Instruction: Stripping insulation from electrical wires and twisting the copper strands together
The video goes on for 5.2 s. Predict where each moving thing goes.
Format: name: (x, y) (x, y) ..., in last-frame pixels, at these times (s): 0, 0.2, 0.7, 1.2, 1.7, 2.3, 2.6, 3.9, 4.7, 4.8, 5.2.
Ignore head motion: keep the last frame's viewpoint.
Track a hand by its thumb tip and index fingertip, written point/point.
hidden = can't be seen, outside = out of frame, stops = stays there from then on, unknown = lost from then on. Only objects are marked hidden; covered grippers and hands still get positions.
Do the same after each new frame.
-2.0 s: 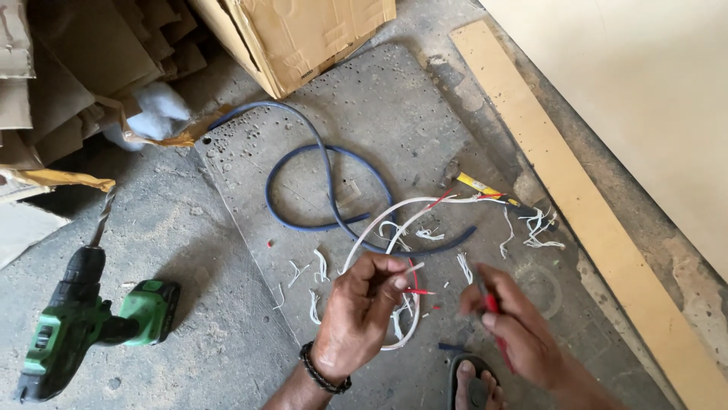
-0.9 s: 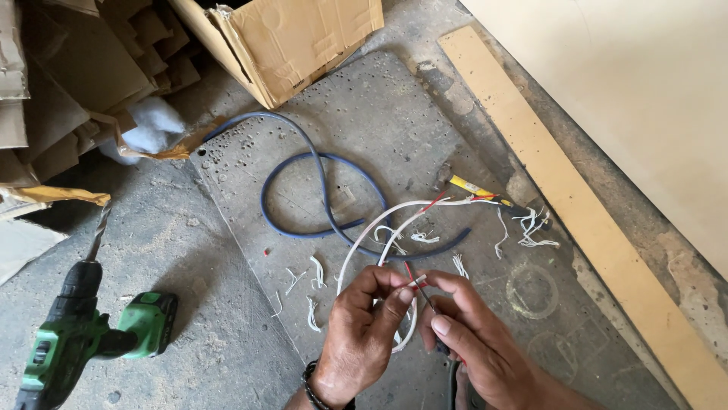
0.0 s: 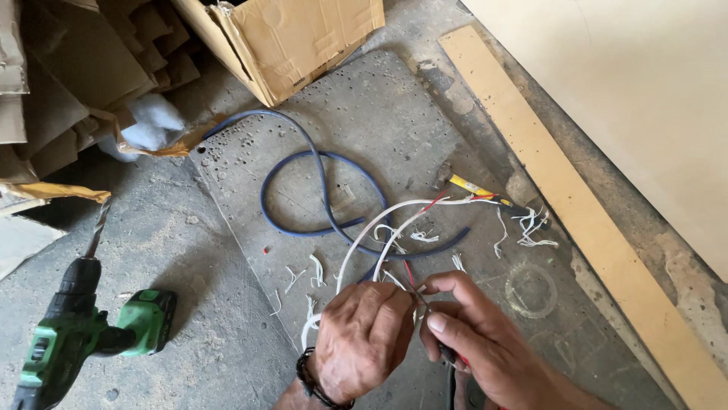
red utility knife: (452, 351) (438, 331) (458, 329) (472, 338) (453, 341) (472, 356) (483, 364) (493, 328) stops
white cable with red and white wires: (381, 260) (380, 260) (376, 269) (371, 278) stops
left hand: (415, 307)/(410, 295) (408, 308)/(404, 304) (420, 318)/(428, 324) (429, 339)/(436, 344) (427, 334)/(427, 323) (435, 349)/(441, 358) (440, 362)/(436, 374) (429, 325)/(430, 337) (435, 335)/(426, 333) (428, 332)/(424, 329) (433, 330)/(434, 335)
right hand: (437, 321)/(417, 293) (438, 332)/(417, 297) (451, 347)/(427, 305) (469, 360)/(444, 319) (456, 356)/(434, 317) (466, 377)/(440, 337) (476, 381)/(447, 347) (466, 326)/(455, 316) (460, 328)/(451, 330) (452, 341)/(446, 337) (457, 315)/(465, 315)

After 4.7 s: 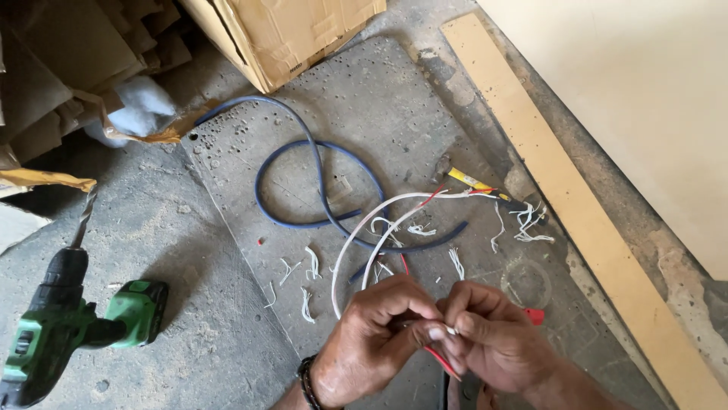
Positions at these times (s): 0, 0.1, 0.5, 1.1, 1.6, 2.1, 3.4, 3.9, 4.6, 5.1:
left hand: (439, 326)/(431, 324) (432, 323)/(428, 319) (437, 321)/(438, 326) (433, 343)/(443, 357) (436, 336)/(440, 357) (430, 341)/(439, 328) (434, 342)/(434, 356) (431, 341)/(436, 335) (437, 333)/(439, 321) (347, 274)/(345, 264)
right hand: (465, 320)/(455, 321) (456, 332)/(450, 328) (460, 306)/(469, 306) (458, 348)/(456, 332) (461, 353)/(462, 334) (460, 326)/(464, 337) (457, 356)/(458, 335) (463, 325)/(462, 342) (458, 315)/(456, 321) (494, 309)/(491, 284)

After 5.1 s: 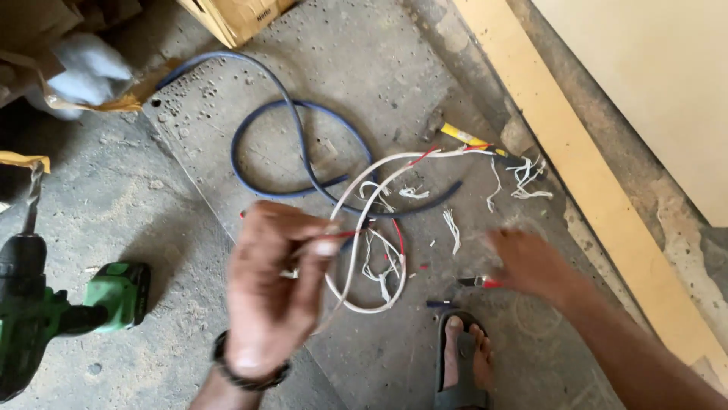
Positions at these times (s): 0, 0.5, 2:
red utility knife: (487, 281) (481, 210) (461, 203)
white cable with red and white wires: (355, 248) (358, 230) (252, 192)
white cable with red and white wires: (336, 213) (336, 213) (243, 198)
left hand: (334, 238)/(331, 227) (293, 207)/(269, 183) (253, 216)/(256, 205)
right hand: (494, 270)/(493, 244) (485, 238)/(491, 225) (457, 228)/(468, 225)

